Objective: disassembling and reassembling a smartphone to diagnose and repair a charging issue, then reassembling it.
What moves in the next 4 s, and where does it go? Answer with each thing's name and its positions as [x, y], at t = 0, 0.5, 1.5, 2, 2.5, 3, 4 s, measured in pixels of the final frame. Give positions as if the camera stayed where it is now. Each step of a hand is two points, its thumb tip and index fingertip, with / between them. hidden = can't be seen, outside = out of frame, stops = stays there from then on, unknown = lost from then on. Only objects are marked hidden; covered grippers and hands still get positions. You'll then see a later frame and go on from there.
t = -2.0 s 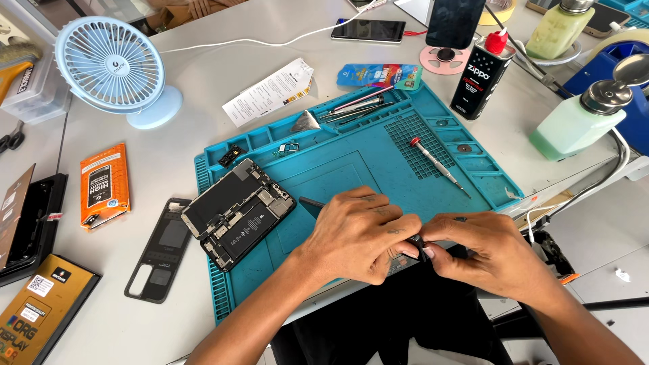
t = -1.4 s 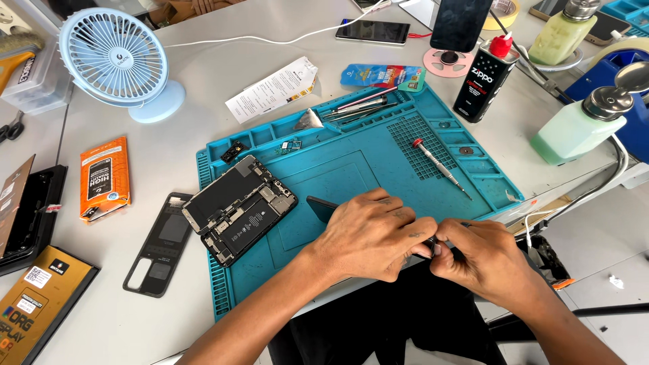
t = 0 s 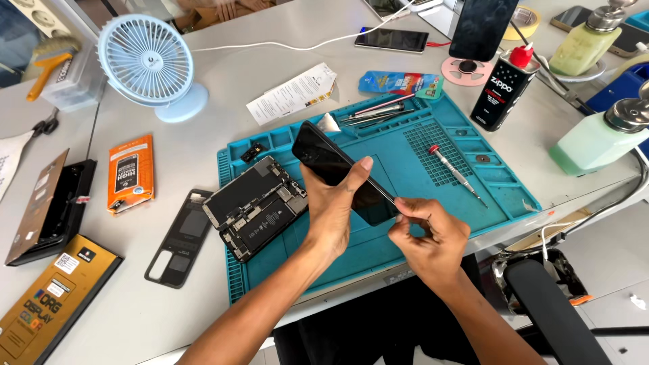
black smartphone with back removed: [345, 174] [345, 178] [342, 173] [351, 176] [372, 187] [382, 190] [406, 198]
left hand: [374, 159]/[332, 150] [365, 158]/[333, 161] [379, 177]/[332, 155] [383, 185]/[338, 158] [379, 177]/[362, 175] [392, 185]/[369, 178] [414, 232]/[379, 181]
right hand: [402, 214]/[396, 203] [400, 214]/[391, 202] [395, 226]/[379, 209] [401, 227]/[386, 224] [404, 212]/[395, 204] [419, 205]/[415, 146] [450, 209]/[425, 186]

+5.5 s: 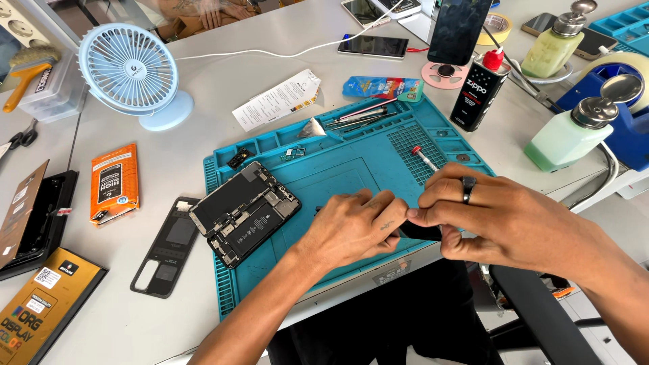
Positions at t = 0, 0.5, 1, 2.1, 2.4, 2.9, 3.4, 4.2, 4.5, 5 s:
black smartphone with back removed: [414, 228] [341, 189] [333, 198] [352, 185] [346, 176] [359, 187] [358, 187] [356, 187] [371, 191] [380, 199]
left hand: [387, 223]/[388, 215] [336, 190]/[337, 134] [272, 173]/[355, 120] [360, 205]/[308, 112] [366, 199]/[309, 122] [380, 211]/[339, 134] [379, 216]/[341, 139] [386, 203]/[345, 145] [376, 206]/[366, 149] [368, 207]/[382, 160]
right hand: [438, 223]/[414, 214] [395, 252]/[397, 209] [326, 278]/[352, 225] [389, 241]/[367, 197] [384, 223]/[369, 193] [388, 219]/[385, 213] [386, 220]/[388, 211] [403, 200]/[394, 173] [407, 192]/[395, 186] [415, 216]/[402, 175]

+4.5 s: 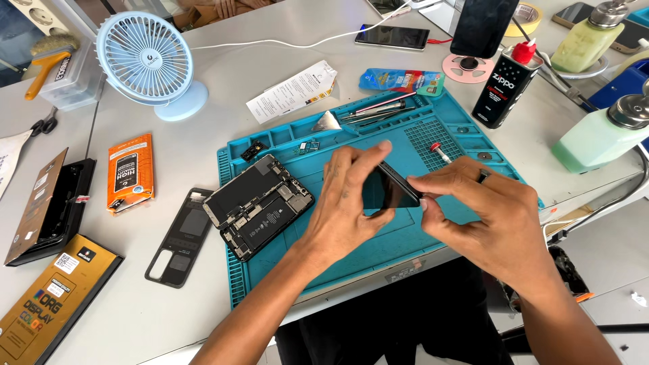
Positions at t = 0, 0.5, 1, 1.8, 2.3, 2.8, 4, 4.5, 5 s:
black smartphone with back removed: [388, 189] [397, 197] [389, 162] [355, 177] [370, 182] [372, 181] [353, 195] [333, 191] [228, 153]
black plastic phone midframe: hidden hidden hidden hidden hidden hidden [365, 195] [375, 164] [325, 69]
left hand: [391, 204]/[384, 146] [383, 205]/[400, 157] [391, 188]/[359, 112] [363, 165]/[318, 122] [397, 182]/[359, 124] [392, 183]/[380, 138] [350, 190]/[349, 133] [324, 146]/[322, 123] [138, 138]/[164, 108]
right hand: [427, 191]/[415, 185] [433, 217]/[421, 174] [457, 192]/[465, 179] [405, 220]/[393, 209] [417, 237]/[396, 217] [407, 225]/[391, 189] [380, 232]/[380, 215] [405, 192]/[406, 168] [352, 60]/[341, 48]

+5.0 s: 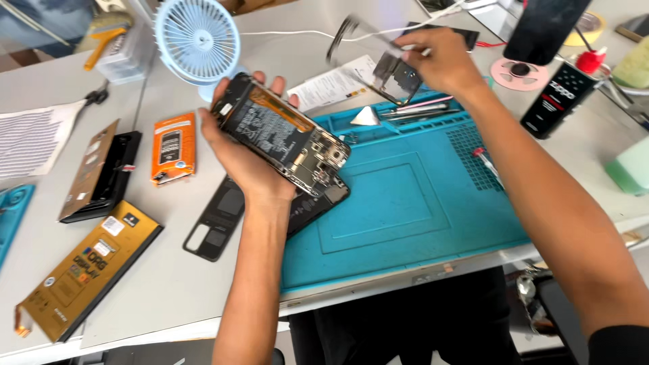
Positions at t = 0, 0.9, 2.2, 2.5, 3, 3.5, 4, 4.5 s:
black smartphone with back removed: [281, 134] [276, 157] [392, 215] [393, 202] [342, 204] [360, 236] [346, 218] [345, 220]
black plastic phone midframe: [375, 61] [313, 102] stops
left hand: [202, 111]/[228, 84] [234, 194]/[241, 155] [397, 238]/[394, 197] [395, 228]/[383, 172] [340, 221]/[331, 175] [376, 261]/[329, 211] [340, 243]/[343, 192] [337, 249]/[336, 192]
right hand: [404, 54]/[395, 42] [371, 203]/[351, 161] [414, 198]/[413, 183] [412, 189]/[405, 174] [416, 236]/[410, 226] [405, 238]/[419, 245] [416, 251]/[412, 235] [416, 260]/[410, 232]

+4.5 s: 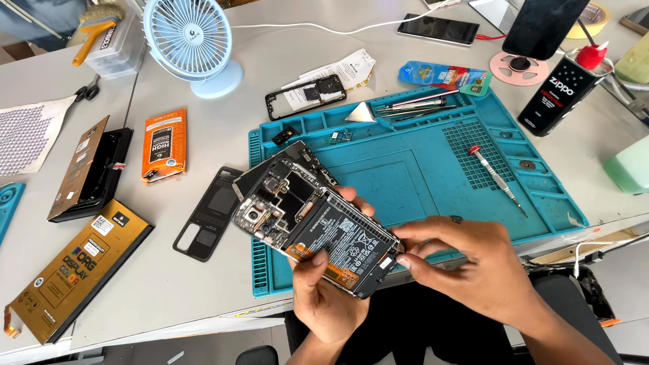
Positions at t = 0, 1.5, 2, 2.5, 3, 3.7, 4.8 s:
black smartphone with back removed: [319, 228] [332, 247] [386, 238] [431, 113] [372, 58] [362, 64] [362, 64]
opened iPhone with screen attached: [279, 167] [279, 167] [279, 167] [265, 198] [264, 194] [260, 198] [363, 227]
black phone back cover: [209, 214] [209, 214] [209, 214] [209, 214] [209, 214] [209, 219] [227, 228]
left hand: [319, 254]/[320, 194] [321, 272]/[352, 207] [405, 273]/[363, 202] [285, 220]/[272, 181] [275, 214]/[245, 179] [268, 211]/[231, 176] [335, 213]/[317, 173]
right hand: [404, 262]/[398, 234] [434, 275]/[415, 258] [398, 296]/[395, 211] [437, 148]/[456, 108] [365, 80]/[403, 72] [303, 211]/[304, 146] [418, 259]/[431, 174]

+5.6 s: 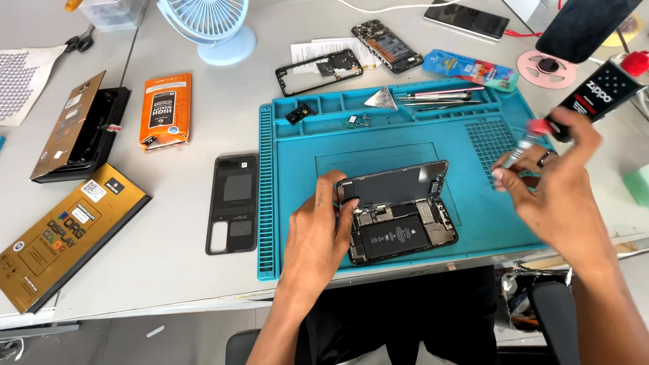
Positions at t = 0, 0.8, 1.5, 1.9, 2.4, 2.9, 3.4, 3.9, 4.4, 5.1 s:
red-capped precision screwdriver: [517, 154] [429, 189] [488, 167] [462, 133] [497, 137] stops
white desk drawer: [431, 270] [431, 270] [431, 270] [431, 270] [431, 270] [417, 280] [483, 328] [476, 353] stops
left hand: [354, 204]/[344, 176] [356, 203]/[344, 176] [358, 207]/[344, 181] [358, 207]/[344, 184] [359, 210]/[345, 181] [356, 213]/[343, 184] [357, 218]/[345, 186] [357, 218]/[344, 186] [352, 223]/[336, 189] [353, 218]/[336, 184]
right hand: [504, 175]/[546, 126] [407, 210]/[437, 167] [465, 176]/[486, 134] [467, 138]/[454, 120] [466, 355]/[476, 354] [445, 288]/[450, 274] [576, 347]/[564, 324] [578, 284]/[555, 266] [617, 280]/[604, 275] [554, 300]/[543, 274]

